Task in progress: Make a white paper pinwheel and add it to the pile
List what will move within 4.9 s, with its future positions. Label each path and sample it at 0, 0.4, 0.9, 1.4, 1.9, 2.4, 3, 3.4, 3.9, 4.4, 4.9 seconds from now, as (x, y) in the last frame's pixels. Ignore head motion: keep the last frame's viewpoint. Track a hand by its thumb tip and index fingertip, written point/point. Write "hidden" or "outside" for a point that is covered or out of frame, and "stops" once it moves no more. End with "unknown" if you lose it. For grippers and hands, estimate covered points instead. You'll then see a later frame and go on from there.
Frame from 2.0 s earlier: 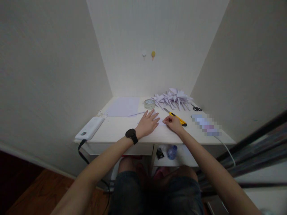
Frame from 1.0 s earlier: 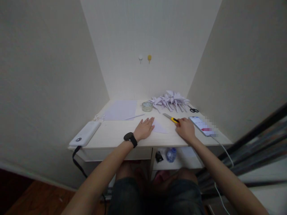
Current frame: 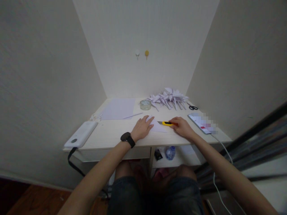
yellow utility knife: (170, 124) (171, 127) (174, 128) (173, 128) (173, 129) (172, 129) (172, 130) (173, 129) (173, 129) (172, 129) (171, 128)
left hand: (153, 125)/(154, 118) (154, 127)/(157, 126) (156, 130)/(157, 125) (157, 130)/(157, 125) (156, 129)/(155, 123) (155, 129)/(154, 122) (155, 129)/(153, 122) (155, 130)/(153, 122) (152, 128)/(152, 121) (152, 129)/(152, 122) unknown
right hand: (172, 126)/(168, 122) (172, 128)/(167, 125) (178, 130)/(170, 127) (170, 131)/(166, 127) (162, 127)/(165, 128) (162, 130)/(164, 128) (167, 131)/(164, 129) (161, 128)/(166, 129) (161, 128)/(165, 129) (161, 129)/(165, 129) (167, 130)/(162, 128)

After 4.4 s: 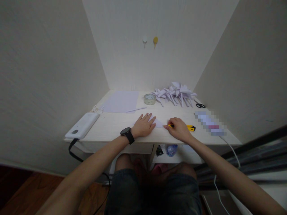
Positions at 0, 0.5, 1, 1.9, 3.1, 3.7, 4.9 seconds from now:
folded white paper triangle: (153, 123) (153, 123) (152, 123) (152, 123) (152, 123) (155, 128) (145, 115)
right hand: (165, 125)/(169, 126) (171, 127)/(166, 125) (171, 125)/(165, 124) (175, 126)/(169, 125) (177, 123)/(174, 120) (177, 123)/(174, 120) (173, 124)/(170, 121)

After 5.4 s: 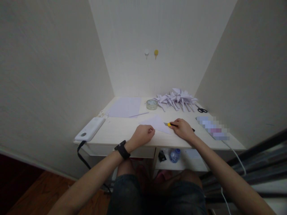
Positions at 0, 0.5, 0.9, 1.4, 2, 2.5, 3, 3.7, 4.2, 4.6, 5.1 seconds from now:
yellow utility knife: (175, 126) (176, 126) (177, 127) (177, 128) (176, 127) (176, 127) (176, 127) (175, 125) (177, 126) (184, 128) (184, 126)
left hand: (155, 131)/(154, 135) (158, 125)/(159, 120) (159, 127)/(157, 120) (159, 127)/(157, 120) (156, 125)/(157, 119) stops
right hand: (171, 126)/(169, 124) (171, 127)/(169, 124) (174, 128)/(170, 126) (173, 129)/(170, 126) (164, 126)/(169, 127) (165, 127)/(169, 127) (172, 128)/(168, 126) (171, 127)/(167, 126) (175, 128)/(171, 127) (181, 128)/(178, 127) (172, 119)/(171, 117)

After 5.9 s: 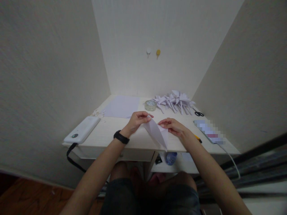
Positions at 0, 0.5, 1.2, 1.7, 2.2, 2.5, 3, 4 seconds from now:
folded white paper triangle: (156, 131) (156, 136) (153, 130) (152, 130) (151, 132) (151, 132) (150, 132) (158, 130)
left hand: (151, 119)/(149, 119) (138, 133)/(138, 134) (141, 134)/(137, 136) (140, 134)/(136, 135) (150, 140)/(152, 132) (148, 144)/(150, 133) (135, 139)/(133, 128) (160, 138)/(160, 123)
right hand: (162, 128)/(159, 125) (172, 140)/(167, 133) (167, 134)/(169, 136) (161, 144)/(154, 138) (155, 151)/(151, 136) (160, 150)/(155, 137) (171, 150)/(165, 138) (180, 129)/(180, 125)

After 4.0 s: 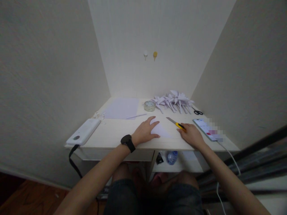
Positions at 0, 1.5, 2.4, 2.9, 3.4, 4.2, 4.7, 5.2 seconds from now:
yellow utility knife: (182, 127) (179, 134) (177, 133) (177, 133) (176, 132) (177, 131) (183, 132) (185, 131)
left hand: (160, 137)/(159, 122) (161, 133)/(160, 128) (160, 132)/(158, 124) (157, 133)/(160, 126) (157, 132)/(160, 126) (157, 133)/(160, 127) (158, 133)/(159, 125) (153, 137)/(151, 134)
right hand: (179, 128)/(180, 124) (179, 136)/(174, 133) (166, 132)/(168, 133) (167, 133)/(168, 132) (170, 132)/(167, 131) (173, 132)/(170, 131) (180, 134)/(177, 133) (180, 129)/(180, 129)

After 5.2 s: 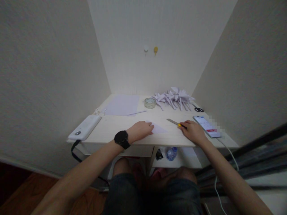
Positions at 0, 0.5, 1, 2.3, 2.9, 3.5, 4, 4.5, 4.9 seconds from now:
folded white paper triangle: (154, 129) (154, 129) (154, 127) (155, 127) (152, 123) (151, 122) (153, 121) (155, 121) (157, 125)
left hand: (152, 134)/(151, 130) (153, 137)/(155, 130) (148, 133)/(149, 133) (155, 124)/(156, 123) (149, 120)/(147, 117) (146, 117)/(146, 116) (150, 112)/(153, 109) (153, 121)/(153, 117) (153, 121)/(152, 122)
right hand: (180, 126)/(179, 126) (162, 136)/(159, 132) (165, 136)/(159, 134) (154, 120)/(157, 122) (157, 123)/(158, 119) (159, 122)/(160, 122) (160, 120)/(162, 121) (160, 120)/(162, 122) (163, 119)/(163, 118)

